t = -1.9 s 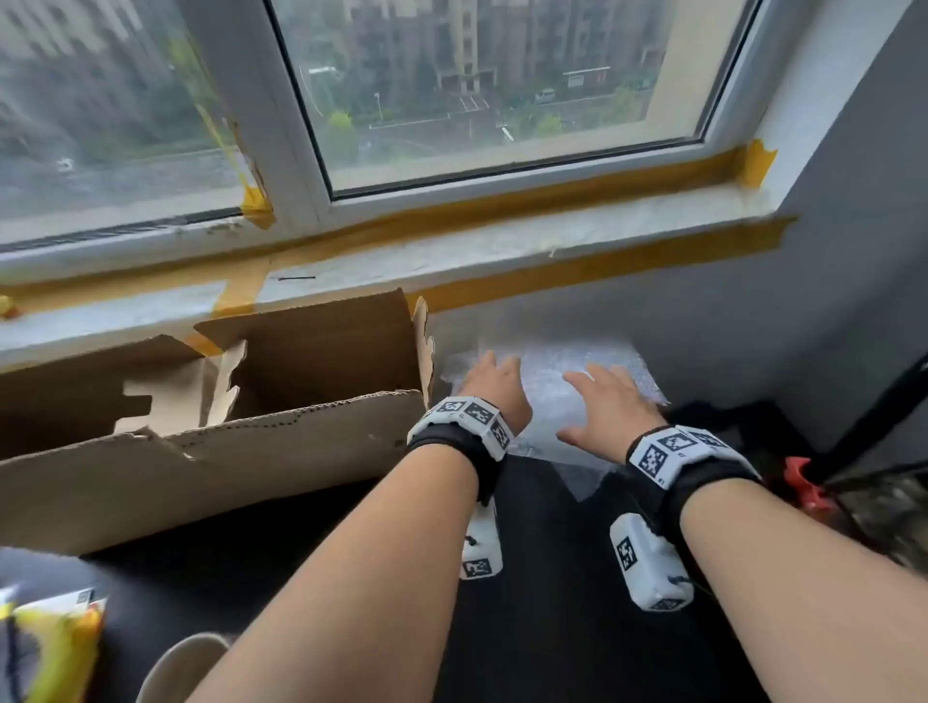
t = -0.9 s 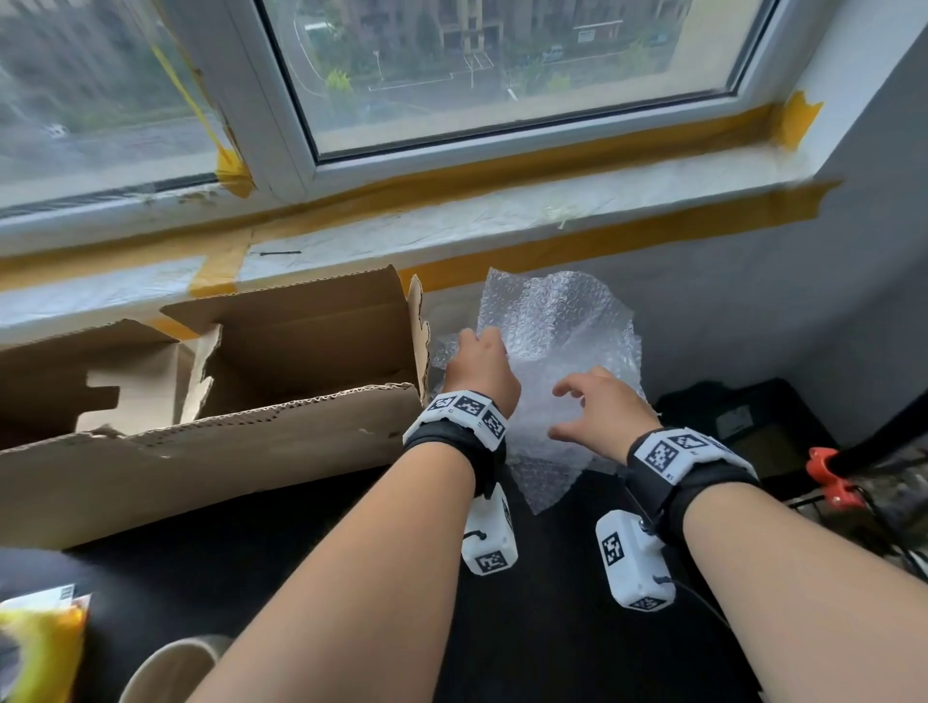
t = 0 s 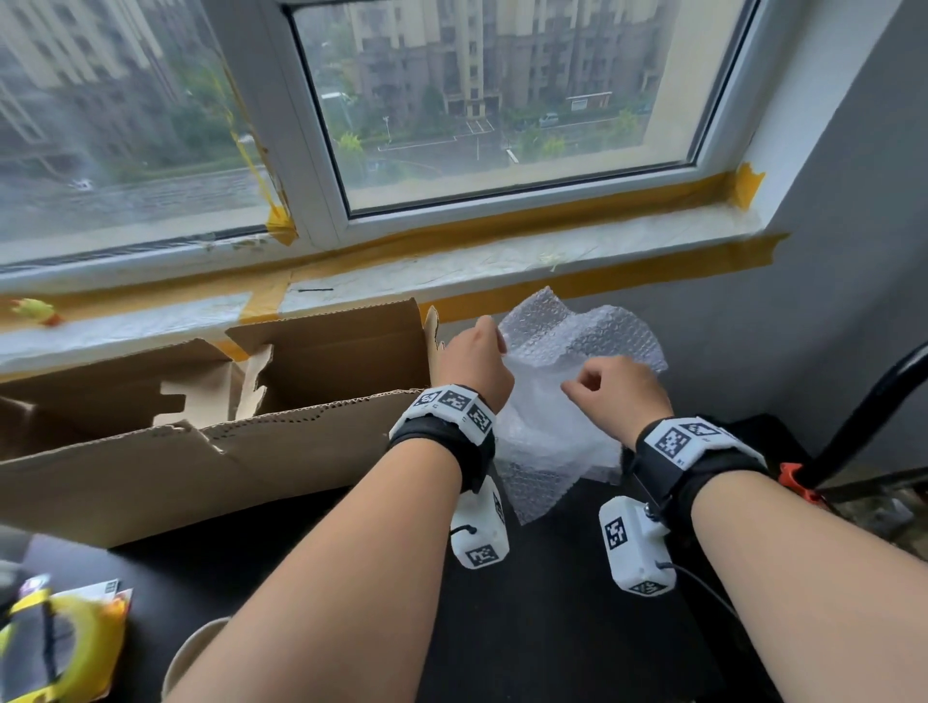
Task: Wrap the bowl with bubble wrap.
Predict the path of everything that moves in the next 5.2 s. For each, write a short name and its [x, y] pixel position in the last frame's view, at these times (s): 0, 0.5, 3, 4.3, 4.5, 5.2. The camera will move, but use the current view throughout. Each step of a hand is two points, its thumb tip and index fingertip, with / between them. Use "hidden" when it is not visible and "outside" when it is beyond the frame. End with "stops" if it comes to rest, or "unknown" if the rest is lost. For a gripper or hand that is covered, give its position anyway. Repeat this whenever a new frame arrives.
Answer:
clear bubble wrap sheet: [558, 374] [538, 333] [350, 589] [401, 594] [404, 585] [412, 588]
small white bowl: hidden [369, 610] [437, 503] [452, 623] [441, 636] [435, 650]
left hand: [480, 356]/[498, 348] [405, 271]/[422, 255] [235, 576]/[248, 572] [358, 545]/[353, 546] [397, 627]/[390, 626] [411, 608]/[391, 622]
right hand: [567, 381]/[579, 399] [587, 314]/[618, 289] [472, 489]/[478, 492] [478, 602]/[499, 610] [468, 616]/[494, 638] [457, 622]/[469, 625]

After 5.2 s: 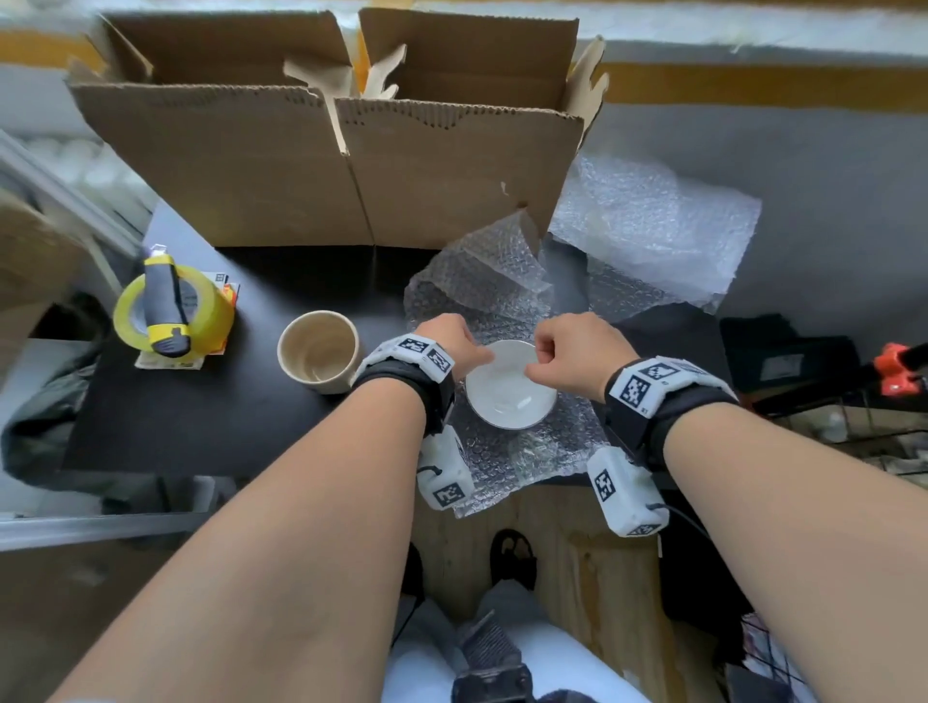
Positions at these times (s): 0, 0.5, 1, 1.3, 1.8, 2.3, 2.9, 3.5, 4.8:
clear bubble wrap sheet: [496, 336] [498, 350] [486, 341] [490, 325] [502, 319] [515, 320] [544, 321] [542, 346] [485, 308]
small white bowl: [510, 384] [512, 385] [510, 381] [510, 386] [508, 385] [513, 385] [527, 354] [524, 391] [503, 375]
left hand: [490, 353]/[472, 357] [483, 372]/[478, 366] [473, 389]/[483, 351] [485, 427]/[490, 421] [503, 386]/[480, 393] [503, 367]/[498, 374] [531, 361]/[522, 339] [526, 400]/[519, 395] [486, 349]/[490, 345]
right hand: [535, 369]/[550, 369] [535, 447]/[554, 451] [539, 469]/[534, 446] [539, 447]/[541, 448] [535, 370]/[530, 376] [520, 402]/[519, 378] [532, 353]/[530, 348] [550, 321]/[570, 319] [498, 362]/[507, 351]

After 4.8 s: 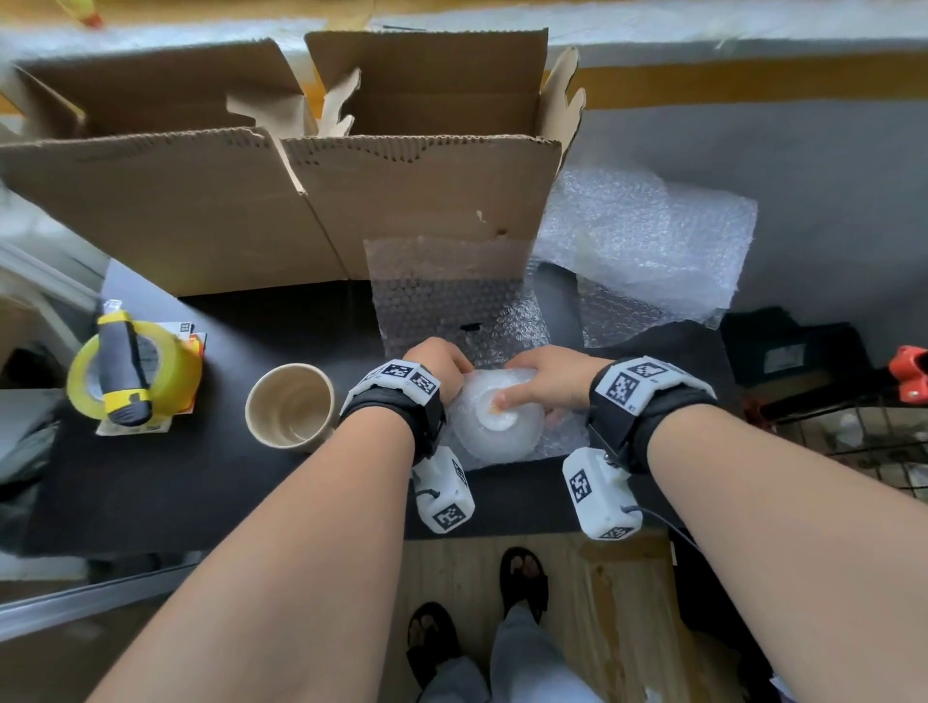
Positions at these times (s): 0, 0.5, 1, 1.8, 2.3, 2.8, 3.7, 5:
clear bubble wrap sheet: [471, 341] [485, 361] [494, 388] [500, 402] [503, 400] [503, 373] [501, 374] [446, 355]
small white bowl: [496, 415] [493, 413] [511, 417] [496, 411] [495, 408] [499, 374] [497, 373] [473, 371]
left hand: [476, 386]/[480, 383] [451, 410]/[485, 372] [503, 403]/[482, 396] [448, 345]/[451, 312] [469, 344]/[461, 348] [468, 349]/[481, 340] [458, 331]/[467, 329] [114, 364]/[97, 369]
right hand: [488, 404]/[499, 386] [497, 383]/[505, 390] [517, 361]/[538, 374] [502, 388]/[518, 364] [504, 386]/[518, 362] [512, 350]/[533, 315] [502, 327]/[508, 310] [124, 358]/[153, 365]

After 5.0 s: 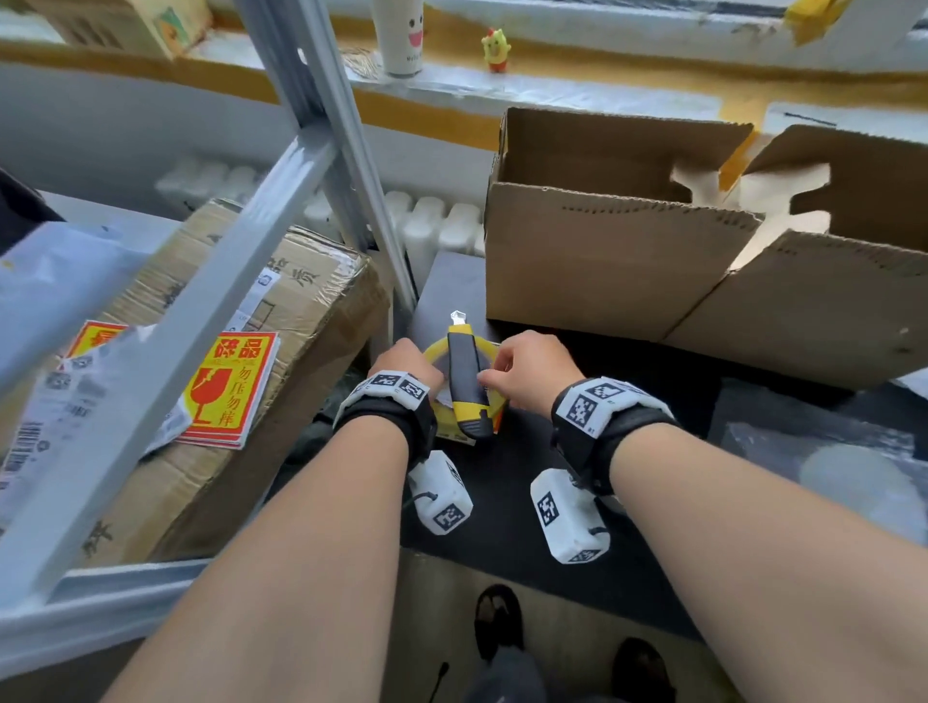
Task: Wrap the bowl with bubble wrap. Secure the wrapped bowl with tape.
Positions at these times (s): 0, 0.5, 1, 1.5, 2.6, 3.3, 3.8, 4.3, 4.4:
yellow tape roll: [464, 380] [452, 370] [446, 378] [458, 383] [476, 357] [675, 338] [744, 354] [785, 343] [789, 342]
yellow and black utility knife: [465, 378] [488, 354] [508, 383] [518, 366] [535, 416] stops
left hand: [443, 370]/[420, 368] [422, 368]/[401, 351] [415, 386]/[406, 382] [423, 379]/[425, 381] [443, 365]/[443, 355] [684, 284]/[674, 315] [786, 280]/[734, 299] [884, 283]/[766, 288] [904, 282]/[790, 284]
right hand: [478, 373]/[496, 386] [480, 347]/[499, 369] [508, 379]/[522, 393] [519, 362]/[534, 377] [526, 373]/[515, 362] [700, 348]/[699, 342] [787, 331]/[786, 296] [828, 344]/[816, 306] [837, 343]/[840, 307]

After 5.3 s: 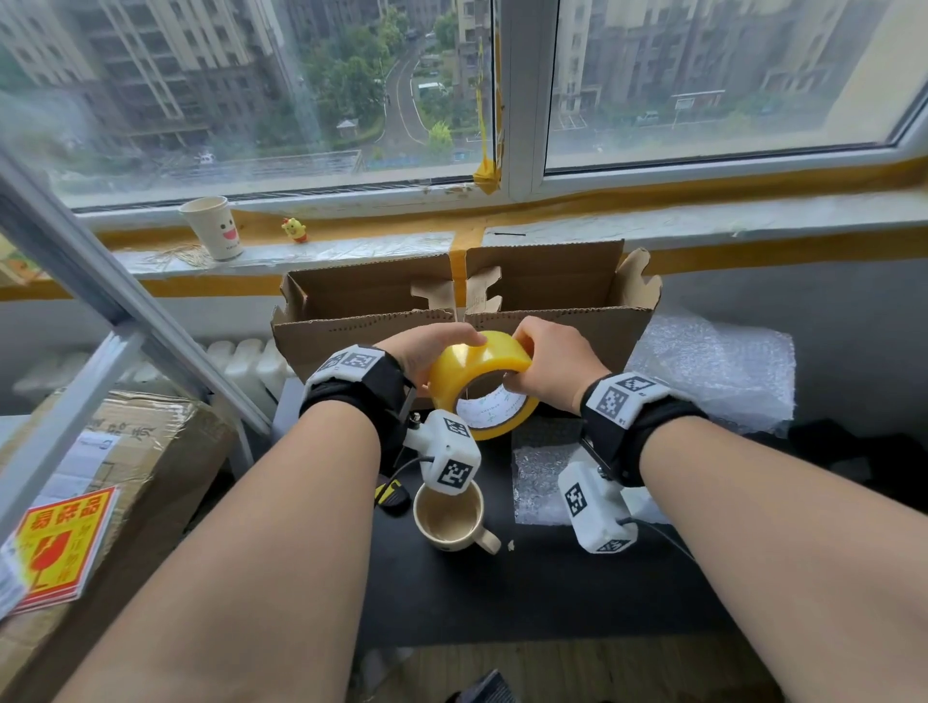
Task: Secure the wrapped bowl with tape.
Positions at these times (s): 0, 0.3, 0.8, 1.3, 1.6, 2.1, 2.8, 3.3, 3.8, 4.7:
yellow tape roll: [484, 384] [491, 374] [498, 364] [506, 360] [506, 354] [515, 343] [526, 318] [537, 305] [545, 311] [536, 321]
left hand: [493, 337]/[471, 348] [494, 338]/[483, 347] [509, 329]/[501, 335] [527, 323]/[514, 319] [543, 321]/[508, 325] [542, 318]/[523, 328] [534, 289]/[530, 296] [531, 304]/[540, 290] [562, 290]/[528, 298] [492, 333]/[482, 306]
right hand: [503, 379]/[512, 355] [501, 360]/[511, 330] [519, 357]/[532, 326] [528, 338]/[536, 327] [523, 329]/[534, 304] [541, 321]/[550, 316] [551, 291]/[556, 300] [558, 285]/[571, 307] [564, 283]/[582, 301] [548, 277]/[538, 291]

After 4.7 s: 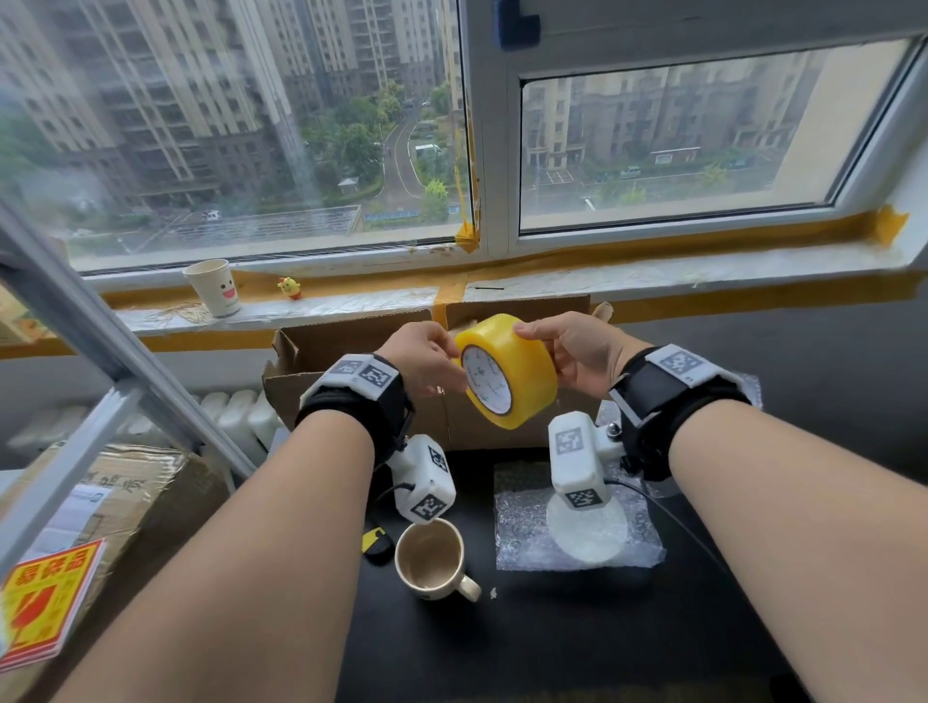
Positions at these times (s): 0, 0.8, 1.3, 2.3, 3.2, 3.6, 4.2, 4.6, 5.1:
yellow tape roll: [503, 371] [501, 408] [489, 424] [468, 436] [447, 441] [436, 441] [422, 443] [426, 437] [433, 434]
left hand: [464, 383]/[454, 358] [471, 380]/[492, 357] [459, 392]/[488, 366] [443, 398]/[471, 377] [428, 404]/[448, 388] [420, 401]/[434, 386] [407, 405]/[415, 387] [413, 399]/[424, 381] [422, 403]/[427, 379]
right hand: [511, 332]/[505, 343] [514, 369]/[513, 382] [511, 390]/[509, 401] [493, 407]/[488, 419] [474, 420]/[467, 422] [476, 416]/[474, 419] [456, 410]/[456, 418] [464, 408]/[464, 418] [463, 400]/[460, 404]

